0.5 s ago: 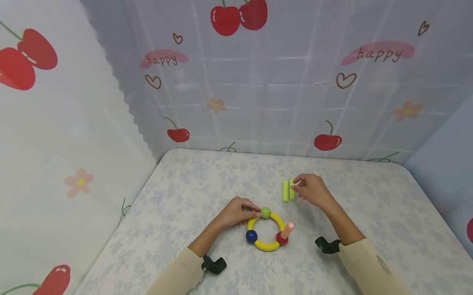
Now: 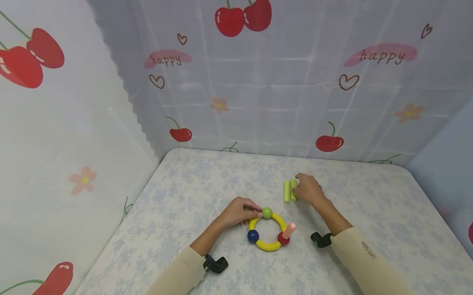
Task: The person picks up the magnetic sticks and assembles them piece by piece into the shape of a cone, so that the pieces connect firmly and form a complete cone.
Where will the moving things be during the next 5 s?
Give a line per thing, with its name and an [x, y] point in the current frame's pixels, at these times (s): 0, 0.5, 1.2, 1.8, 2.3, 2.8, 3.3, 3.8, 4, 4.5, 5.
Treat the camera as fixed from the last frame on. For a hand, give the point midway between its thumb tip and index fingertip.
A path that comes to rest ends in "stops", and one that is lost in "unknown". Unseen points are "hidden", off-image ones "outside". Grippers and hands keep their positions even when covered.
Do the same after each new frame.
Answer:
lime green magnetic stick: [293, 190] [293, 190] [294, 186] [286, 186] [279, 192] [272, 200] [270, 204] [270, 205] [270, 205] [270, 205] [275, 209]
pink magnetic stick: [289, 230] [289, 230] [289, 230] [289, 230] [289, 230] [289, 230] [289, 230] [289, 230] [289, 230] [289, 231] [281, 239]
left hand: [264, 213] [264, 214] [264, 214] [264, 214] [264, 214] [264, 214] [264, 214] [262, 215] [255, 220] [256, 234] [253, 230]
right hand: [296, 184] [295, 187] [296, 182] [288, 185] [280, 191] [272, 203] [271, 205] [272, 206] [274, 209] [275, 213] [280, 214]

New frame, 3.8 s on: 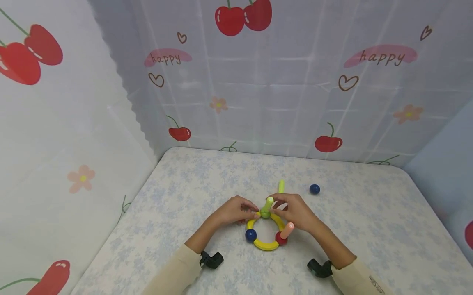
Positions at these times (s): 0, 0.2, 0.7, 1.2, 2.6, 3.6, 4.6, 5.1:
lime green magnetic stick: [268, 205] [269, 205] [269, 205] [273, 209] [283, 227] stops
pink magnetic stick: [287, 230] [287, 230] [288, 230] [279, 239] [251, 231] stops
left hand: [261, 215] [254, 220] [254, 234] [251, 230] [261, 217] stops
right hand: [271, 206] [273, 208] [273, 213] [278, 214] [291, 228] [284, 189] [282, 194] [279, 194]

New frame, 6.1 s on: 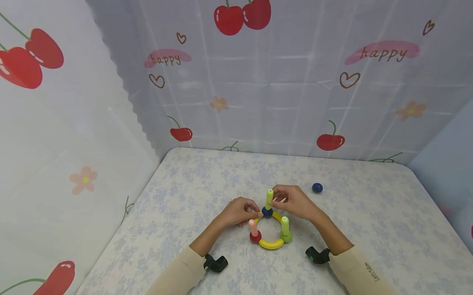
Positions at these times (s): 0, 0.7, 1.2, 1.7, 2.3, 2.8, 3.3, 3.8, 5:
dark blue magnetic ball: [317, 188] [317, 188] [317, 188] [317, 188] [311, 187] [299, 182] [284, 182] [274, 186] [273, 187]
left hand: [263, 215] [263, 215] [263, 215] [263, 215] [263, 215] [263, 215] [263, 215] [263, 215] [256, 221]
right hand: [270, 202] [281, 197] [307, 181] [318, 186] [312, 186] [300, 182] [285, 183] [276, 186] [276, 186]

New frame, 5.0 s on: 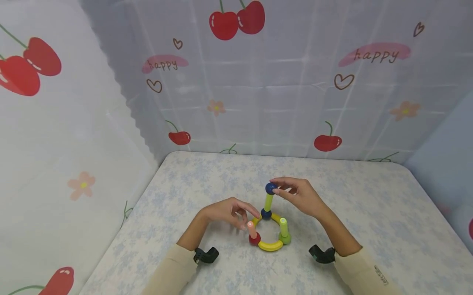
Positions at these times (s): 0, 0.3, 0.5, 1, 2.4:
dark blue magnetic ball: [271, 188] [270, 190] [270, 193] [266, 204] [267, 209]
left hand: [254, 223] [260, 232] [264, 229] [265, 224] [265, 225]
right hand: [274, 187] [273, 189] [272, 192] [270, 204] [279, 223]

